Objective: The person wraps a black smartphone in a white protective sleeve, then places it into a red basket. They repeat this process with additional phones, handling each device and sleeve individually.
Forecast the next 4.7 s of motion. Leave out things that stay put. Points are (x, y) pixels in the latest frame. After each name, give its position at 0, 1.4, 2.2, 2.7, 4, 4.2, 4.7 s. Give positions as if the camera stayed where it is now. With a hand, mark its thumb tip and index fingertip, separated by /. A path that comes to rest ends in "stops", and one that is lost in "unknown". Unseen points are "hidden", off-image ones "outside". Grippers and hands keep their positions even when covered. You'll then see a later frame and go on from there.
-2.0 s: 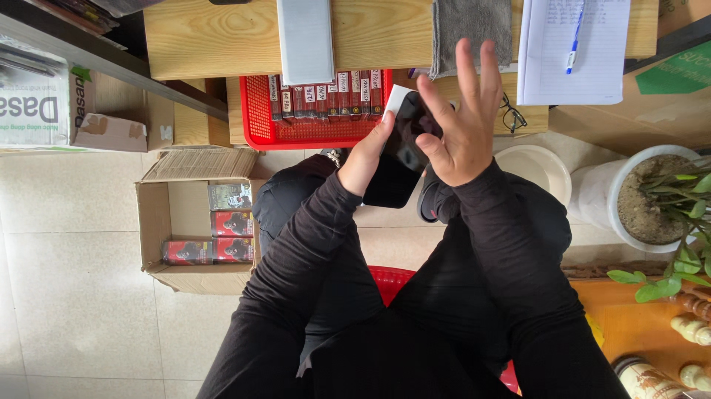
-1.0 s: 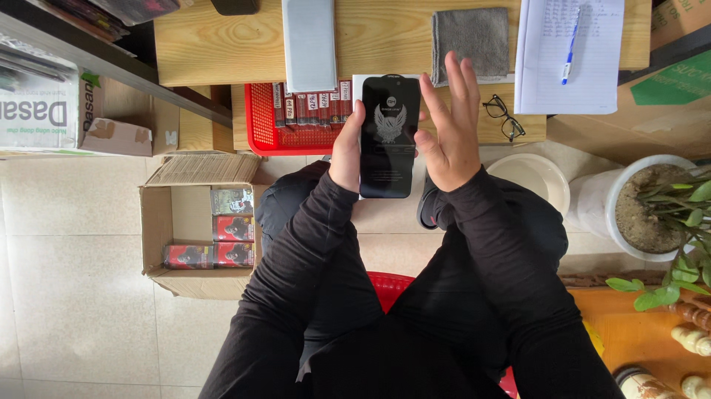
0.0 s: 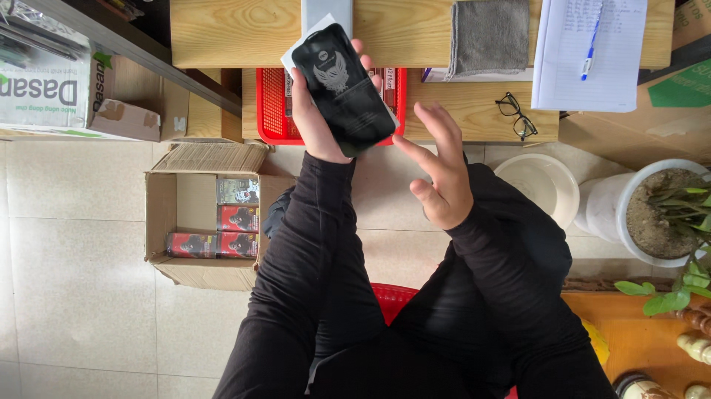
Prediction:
black phone-shaped glass screen protector: (344, 91) (355, 112) (363, 124) (415, 172) (461, 162) (460, 161) (456, 157)
white protective sleeve: (306, 50) (327, 79) (346, 124) (396, 155) (395, 134) stops
left hand: (296, 73)/(347, 46) (310, 92)/(335, 70) (337, 97)/(352, 62) (415, 167)/(432, 107) (416, 143)/(400, 92) (421, 144)/(403, 94) (419, 139)/(399, 98)
right hand: (418, 191)/(395, 142) (379, 213)/(365, 166) (379, 241)/(358, 194) (429, 196)/(407, 151) (507, 129)/(467, 91) (508, 129)/(461, 94) (500, 133)/(459, 100)

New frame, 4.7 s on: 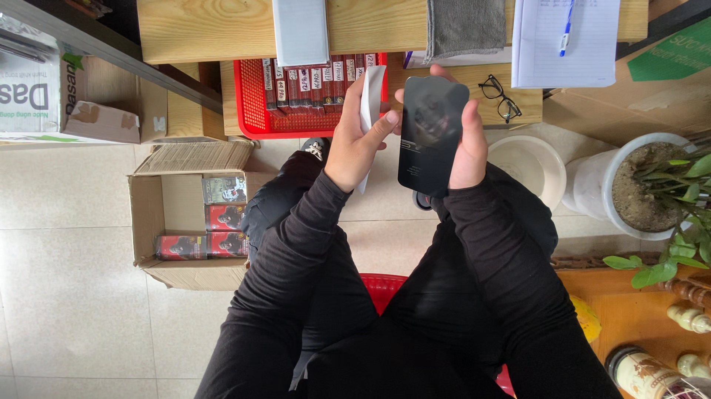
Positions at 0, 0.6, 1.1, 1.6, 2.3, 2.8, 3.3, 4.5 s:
black phone-shaped glass screen protector: (432, 135) (432, 136) (434, 133) (444, 130) (439, 133) (432, 134) (430, 132) (393, 123)
white protective sleeve: (372, 116) (370, 117) (370, 117) (368, 116) (368, 114) (369, 115) (389, 115) (354, 139)
left hand: (394, 119)/(373, 79) (394, 117)/(373, 81) (390, 114)/(373, 81) (384, 109)/(369, 83) (383, 110)/(369, 84) (383, 110)/(375, 82) (408, 135)/(394, 85) (357, 123)/(408, 118)
right hand: (474, 106)/(433, 77) (474, 104)/(434, 75) (478, 103)/(439, 72) (495, 113)/(459, 71) (482, 119)/(451, 78) (469, 105)/(438, 74) (473, 97)/(441, 68) (439, 118)/(415, 110)

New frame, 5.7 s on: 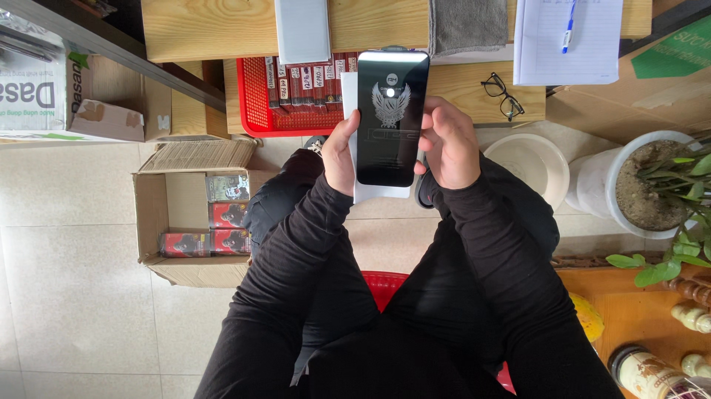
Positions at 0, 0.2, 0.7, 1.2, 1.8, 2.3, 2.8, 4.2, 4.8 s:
black phone-shaped glass screen protector: (390, 119) (390, 116) (361, 96) (368, 96) (396, 136) (403, 124) (446, 113) (460, 95) hidden
white protective sleeve: (354, 135) (353, 135) (334, 121) (337, 118) (371, 145) (378, 121) (397, 117) (406, 117) (386, 143)
left hand: (357, 114)/(408, 107) (345, 112)/(376, 104) (329, 91)/(366, 82) (338, 84)/(387, 85) (383, 118)/(415, 138) (384, 116)/(418, 126) (391, 121)/(391, 132) (399, 129)/(406, 123) (396, 124)/(391, 121)
right hand: (436, 112)/(418, 131) (436, 110)/(418, 129) (368, 206)/(341, 157) (356, 210)/(331, 173) (418, 160)/(401, 96) (442, 115)/(456, 51) (460, 101)/(489, 58) (468, 116)/(507, 54) (421, 177)/(405, 96)

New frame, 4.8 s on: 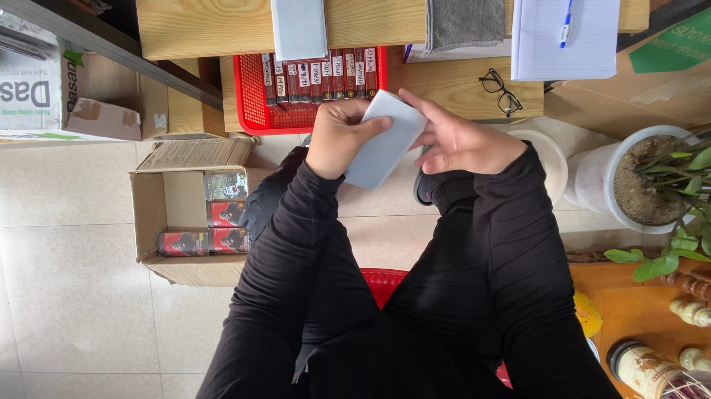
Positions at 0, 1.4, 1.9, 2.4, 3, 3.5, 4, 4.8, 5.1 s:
white protective sleeve: (383, 140) (359, 109) (401, 116) (410, 126) (361, 95) (363, 81) (300, 16) outside outside
stack of white sleeves: (299, 28) (299, 28) (299, 28) (299, 28) (299, 28) (299, 28) (299, 28) outside outside
left hand: (393, 121)/(388, 118) (307, 75)/(331, 72) (392, 114)/(380, 126) (405, 126)/(388, 133) (358, 74)/(355, 74) (331, 51)/(334, 41) (281, 24)/(287, 9) (331, 38)/(283, 5) (318, 44)/(278, 6)
right hand: (419, 173)/(402, 92) (364, 177)/(367, 189) (414, 110)/(404, 118) (461, 78)/(458, 93) (377, 134)/(378, 144) (381, 118)/(378, 126) (380, 95)/(376, 101) (367, 131)/(368, 119) (369, 134)/(369, 118)

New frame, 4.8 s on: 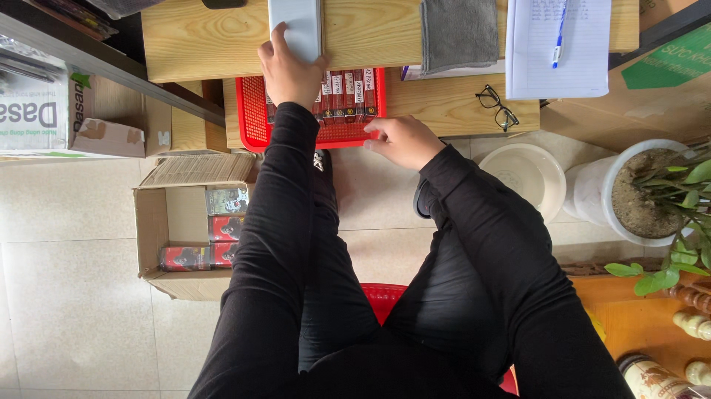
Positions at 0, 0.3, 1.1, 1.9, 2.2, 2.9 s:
stack of white sleeves: (297, 29) (294, 27) (397, 27) (383, 24) (387, 40) (372, 95)
left hand: (330, 61)/(283, 30) (318, 66)/(279, 31) (405, 78)/(356, 12) (380, 49)/(352, 9) (380, 60)/(371, 50) (373, 123)/(375, 88)
right hand: (366, 149)/(367, 137) (368, 152)/(368, 136) (403, 63)/(408, 61) (398, 49)/(395, 46) (406, 66)/(417, 80) (388, 110)/(411, 81)

